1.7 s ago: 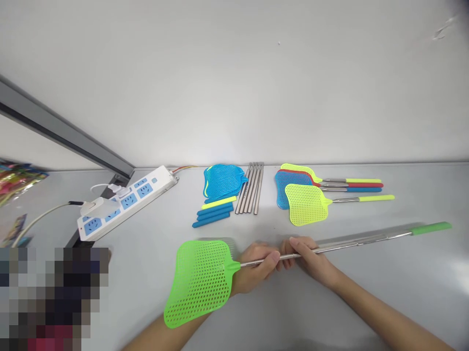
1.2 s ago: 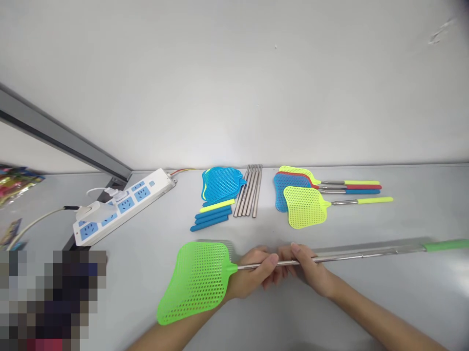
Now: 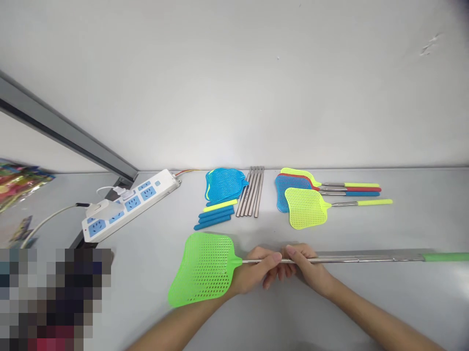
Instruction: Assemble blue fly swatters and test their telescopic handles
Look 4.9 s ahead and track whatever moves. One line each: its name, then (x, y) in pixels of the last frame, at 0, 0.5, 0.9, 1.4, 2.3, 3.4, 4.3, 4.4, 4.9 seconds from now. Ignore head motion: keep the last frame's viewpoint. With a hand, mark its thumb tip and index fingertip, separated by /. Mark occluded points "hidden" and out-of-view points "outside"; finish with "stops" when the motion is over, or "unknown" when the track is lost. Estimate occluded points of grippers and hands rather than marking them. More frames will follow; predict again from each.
green telescopic fly swatter: (287, 261) (287, 248) (287, 247) (288, 248) (284, 255) (283, 251) (285, 261) (283, 259) (282, 251)
left hand: (280, 252)/(282, 282) (265, 234)/(277, 271) (269, 238)/(277, 271) (271, 241)/(279, 273) (274, 243)/(271, 276) (261, 239)/(261, 269) (275, 246)/(265, 282) (267, 242)/(263, 276) (256, 239)/(253, 268)
right hand: (286, 247)/(289, 277) (292, 236)/(301, 264) (292, 235)/(302, 264) (293, 233)/(303, 262) (289, 245)/(302, 279) (291, 235)/(305, 265) (284, 247)/(295, 279) (283, 248)/(297, 276) (294, 235)/(307, 266)

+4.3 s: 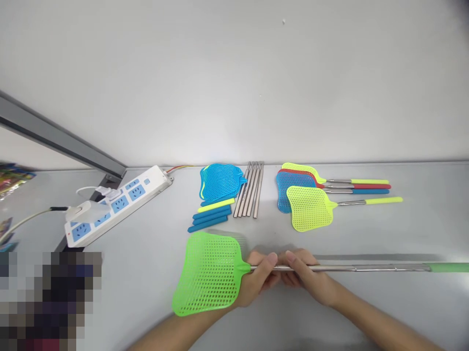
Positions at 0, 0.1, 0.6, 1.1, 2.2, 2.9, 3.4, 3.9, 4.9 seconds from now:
green telescopic fly swatter: (287, 268) (284, 266) (284, 257) (291, 269) (289, 262) (287, 258) (292, 272) (290, 268) (289, 259)
left hand: (276, 253)/(265, 292) (267, 248)/(263, 284) (256, 243)/(252, 274) unknown
right hand: (286, 253)/(298, 287) (284, 254)/(299, 284) (297, 239)/(312, 274) (301, 245)/(305, 287) (291, 243)/(289, 280) (287, 245)/(288, 277) (297, 252)/(300, 290) (293, 253)/(295, 288) (288, 244)/(295, 275)

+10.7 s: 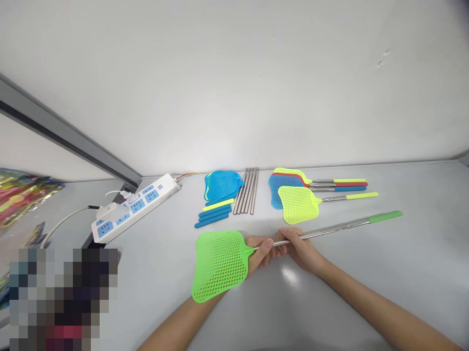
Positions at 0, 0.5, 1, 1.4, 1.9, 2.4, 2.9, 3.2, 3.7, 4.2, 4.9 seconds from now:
green telescopic fly swatter: (283, 243) (283, 243) (283, 242) (283, 243) (283, 242) (283, 244) (282, 246) (282, 249) (283, 253) (281, 250) (280, 247)
right hand: (280, 228)/(285, 252) (280, 228)/(285, 252) (280, 228)/(285, 252) (280, 228)/(285, 252) (281, 229)/(286, 253) (281, 229)/(286, 253) (280, 231)/(285, 256) (282, 233)/(286, 261) (284, 236)/(286, 270) (280, 235)/(287, 263) (278, 234)/(286, 261)

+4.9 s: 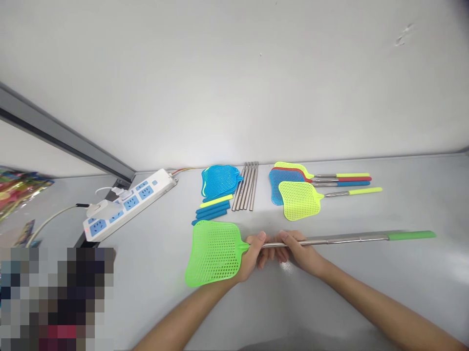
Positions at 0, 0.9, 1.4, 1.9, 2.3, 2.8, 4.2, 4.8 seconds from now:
left hand: (262, 232)/(271, 260) (267, 234)/(272, 261) (268, 234)/(272, 261) (267, 234)/(273, 261) (267, 234)/(273, 260) (268, 236)/(273, 261) (269, 236)/(274, 262) (268, 240)/(274, 263)

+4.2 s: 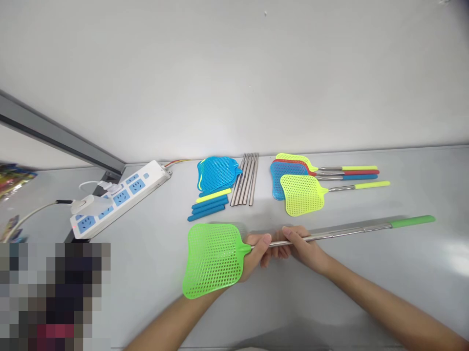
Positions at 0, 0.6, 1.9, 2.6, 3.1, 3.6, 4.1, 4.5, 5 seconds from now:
left hand: (269, 234)/(274, 260) (269, 238)/(275, 260) (271, 241)/(275, 279) (270, 241)/(276, 270) unknown
right hand: (282, 228)/(289, 255) (283, 229)/(290, 255) (282, 235)/(290, 269) (281, 231)/(290, 259) (281, 230)/(290, 258) (282, 231)/(289, 258) (282, 231)/(289, 258) (282, 232)/(290, 259) (280, 236)/(286, 263)

